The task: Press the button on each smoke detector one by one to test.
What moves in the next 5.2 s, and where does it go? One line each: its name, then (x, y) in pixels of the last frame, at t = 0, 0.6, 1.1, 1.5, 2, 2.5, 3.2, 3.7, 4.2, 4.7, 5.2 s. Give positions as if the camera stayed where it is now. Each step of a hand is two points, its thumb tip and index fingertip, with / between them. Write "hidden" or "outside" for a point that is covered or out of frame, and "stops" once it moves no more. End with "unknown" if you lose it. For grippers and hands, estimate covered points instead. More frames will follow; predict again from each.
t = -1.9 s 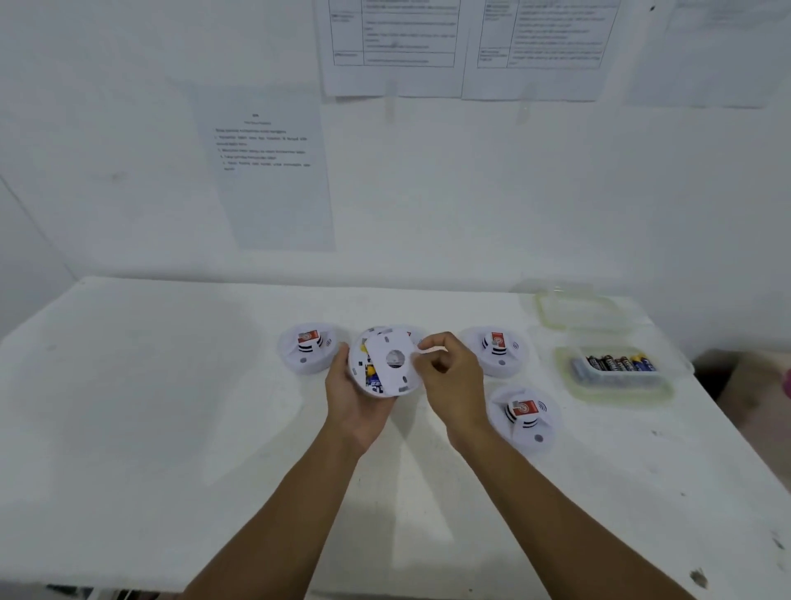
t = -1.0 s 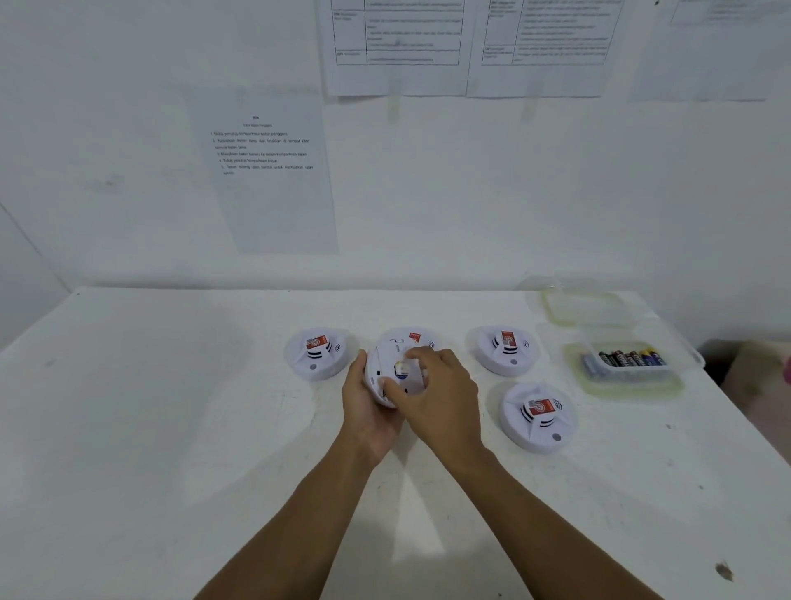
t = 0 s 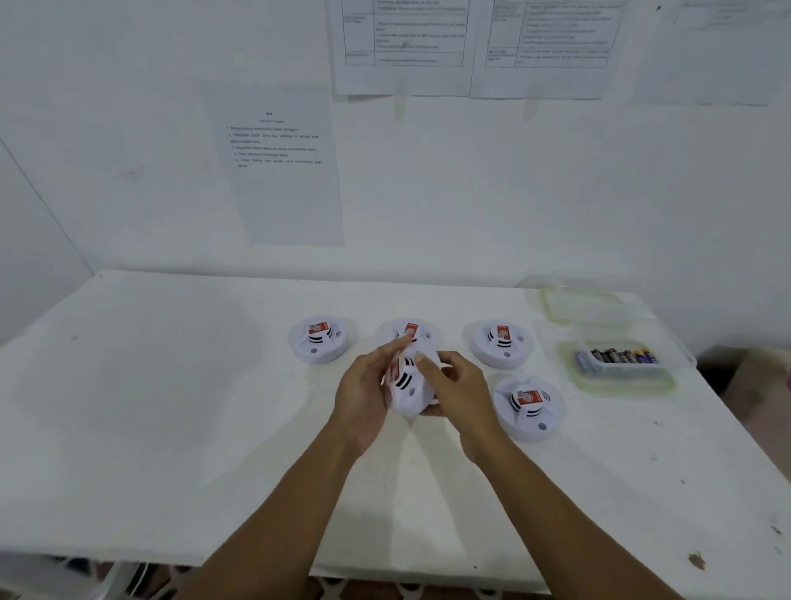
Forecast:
white round smoke detector: (410, 377) (405, 389) (397, 380) (398, 378) (398, 382) (378, 393) (373, 402) stops
left hand: (385, 353)/(408, 346) (381, 385)/(382, 375) (374, 383)/(376, 363) (374, 384)/(379, 362) (375, 386)/(380, 364) (365, 426)/(363, 370) (361, 432)/(357, 377) stops
right hand: (421, 357)/(419, 359) (410, 413)/(417, 370) (400, 404)/(416, 363) (401, 404)/(419, 363) (401, 408)/(419, 368) (385, 429)/(401, 376) (382, 437)/(398, 384) stops

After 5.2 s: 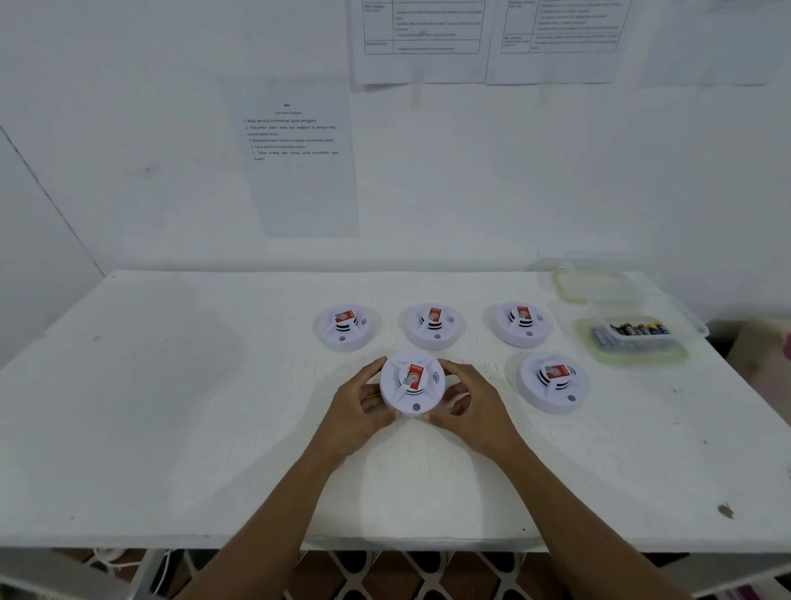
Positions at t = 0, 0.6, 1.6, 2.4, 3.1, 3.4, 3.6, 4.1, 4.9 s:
white round smoke detector: (412, 381) (411, 381) (391, 381) stops
white round smoke detector: (554, 380) (554, 380) (554, 380) (553, 380) (533, 378) (535, 380) (536, 383) (533, 383) (529, 383)
left hand: (400, 412)/(393, 362) (400, 411)/(392, 363) (386, 405)/(369, 351) (537, 407)/(529, 375) (515, 394)/(512, 358) (519, 396)/(509, 356) (518, 398)/(507, 356) (515, 398)/(504, 356) (519, 415)/(501, 361)
right hand: (420, 413)/(433, 363) (419, 414)/(433, 366) (408, 408)/(420, 362) (570, 388)/(571, 370) (541, 402)/(540, 360) (541, 404)/(551, 360) (541, 405)/(551, 362) (541, 407)/(544, 362) (546, 415)/(547, 364)

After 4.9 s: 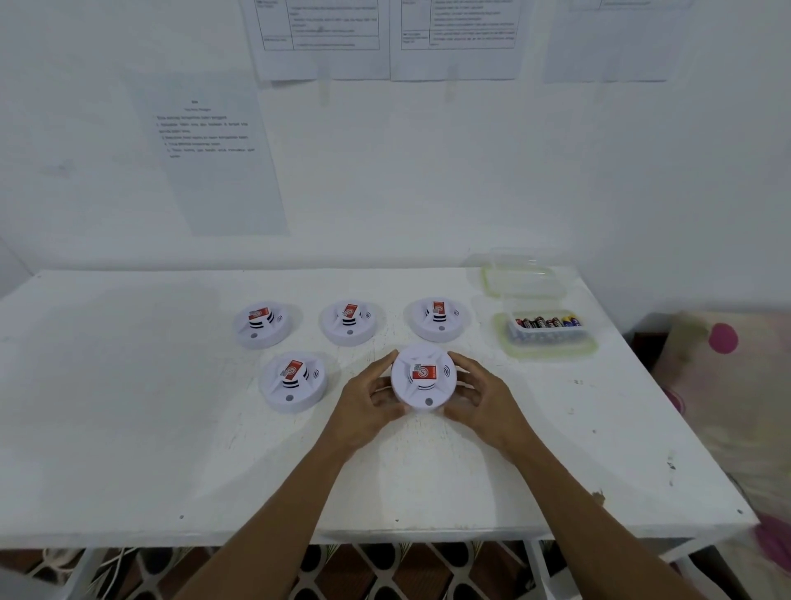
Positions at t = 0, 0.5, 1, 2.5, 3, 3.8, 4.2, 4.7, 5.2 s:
white round smoke detector: (438, 317) (438, 317) (438, 317) (438, 317) (438, 317) (438, 317) (438, 317) (437, 301) (434, 286)
left hand: (412, 408)/(401, 355) (412, 408)/(400, 355) (412, 407)/(403, 353) (414, 404)/(404, 354) (412, 407)/(402, 357) (402, 375)/(389, 345) (409, 319)/(402, 316) (413, 300)/(412, 285) (416, 293)/(410, 278)
right hand: (437, 407)/(443, 358) (436, 404)/(441, 357) (434, 409)/(442, 359) (434, 408)/(440, 358) (434, 408)/(441, 357) (438, 378)/(444, 350) (447, 328)/(455, 330) (436, 322)/(456, 297) (437, 304)/(444, 273)

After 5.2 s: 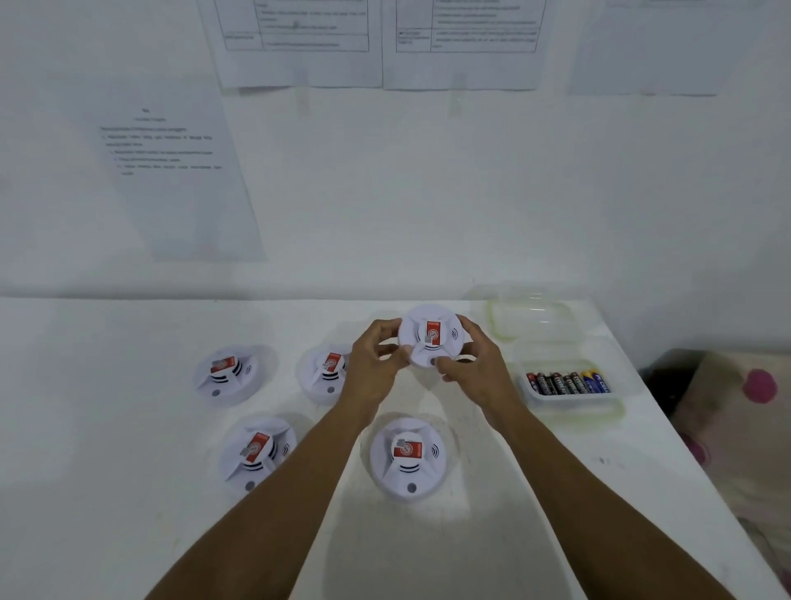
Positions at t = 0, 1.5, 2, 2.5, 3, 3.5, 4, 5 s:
white round smoke detector: (431, 335) (434, 334) (432, 339) (433, 339) (431, 339) (429, 344) (426, 360) (424, 368)
left hand: (411, 345)/(403, 325) (421, 363)/(407, 319) (425, 365)/(409, 323) (425, 365)/(411, 321) (423, 369)/(409, 322) (420, 373)/(406, 327) (415, 382)/(412, 344) (406, 386)/(401, 351)
right hand: (436, 361)/(444, 320) (437, 374)/(451, 318) (436, 374)/(449, 321) (437, 374)/(452, 320) (436, 374)/(450, 322) (433, 377)/(448, 325) (427, 395)/(441, 344) (431, 398)/(439, 353)

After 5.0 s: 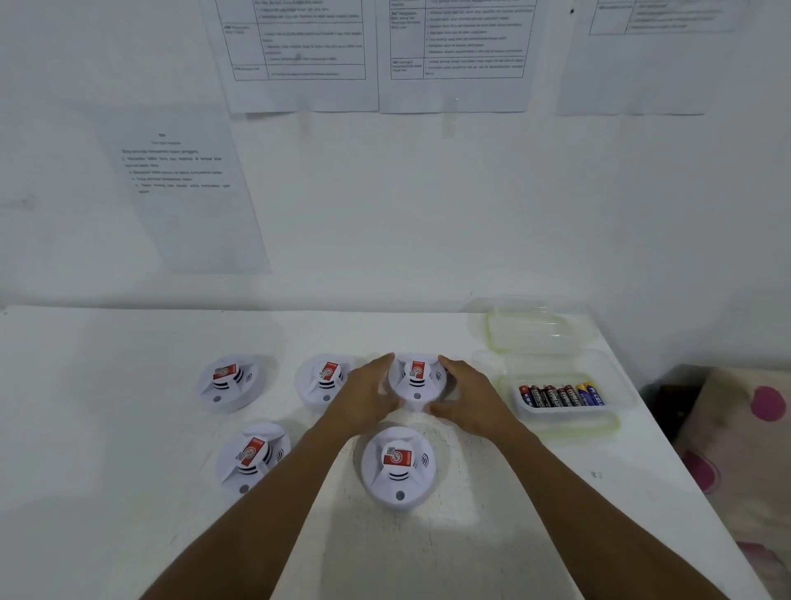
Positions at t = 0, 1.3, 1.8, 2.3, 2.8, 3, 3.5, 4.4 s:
white round smoke detector: (417, 377) (339, 375) stops
white round smoke detector: (325, 379) (313, 370) (309, 342) stops
left hand: (400, 396)/(397, 362) (313, 404)/(305, 344) (297, 357)/(299, 327) (298, 350)/(303, 325) (298, 349)/(302, 325) (297, 349)/(300, 324) (293, 351)/(293, 324) (307, 377)/(299, 325)
right hand: (424, 408)/(434, 364) (338, 378)/(352, 348) (308, 368)/(333, 322) (311, 369)/(335, 322) (313, 365)/(336, 320) (314, 366)/(338, 320) (318, 381)/(334, 321) (321, 384)/(338, 323)

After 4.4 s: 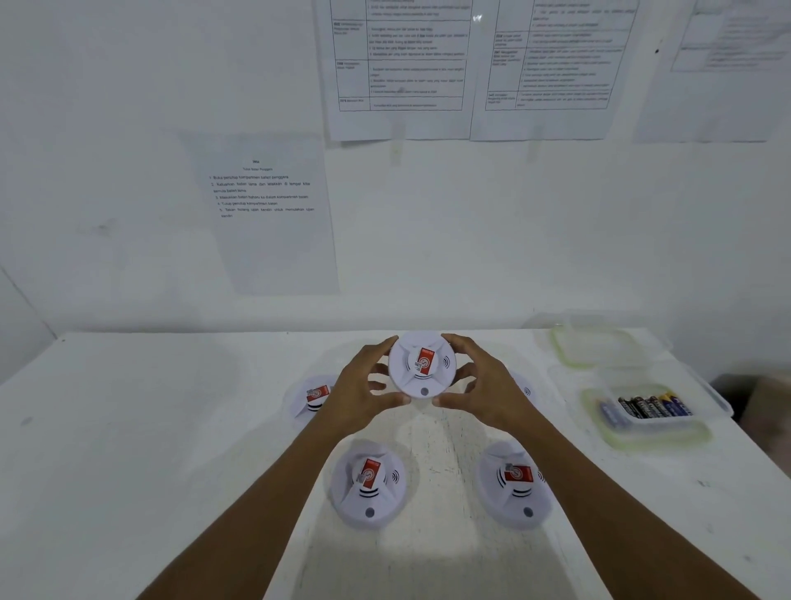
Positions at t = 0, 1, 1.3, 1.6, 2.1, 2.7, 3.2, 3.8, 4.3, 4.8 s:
white round smoke detector: (421, 364) (421, 365) (421, 364) (422, 364) (423, 365) (421, 366) (420, 367) (416, 392) (415, 391) (410, 389)
left hand: (412, 395)/(399, 344) (411, 394)/(398, 345) (410, 393)/(397, 343) (410, 394)/(398, 344) (413, 397)/(400, 347) (410, 397)/(398, 345) (411, 398)/(401, 349) (390, 403)/(380, 376) (397, 411)/(383, 363) (328, 432)/(312, 371)
right hand: (431, 402)/(439, 341) (428, 401)/(438, 344) (429, 400)/(438, 343) (429, 401)/(439, 344) (430, 403)/(440, 345) (430, 403)/(440, 345) (428, 406)/(438, 347) (423, 422)/(430, 390) (422, 412)/(424, 369) (350, 412)/(351, 386)

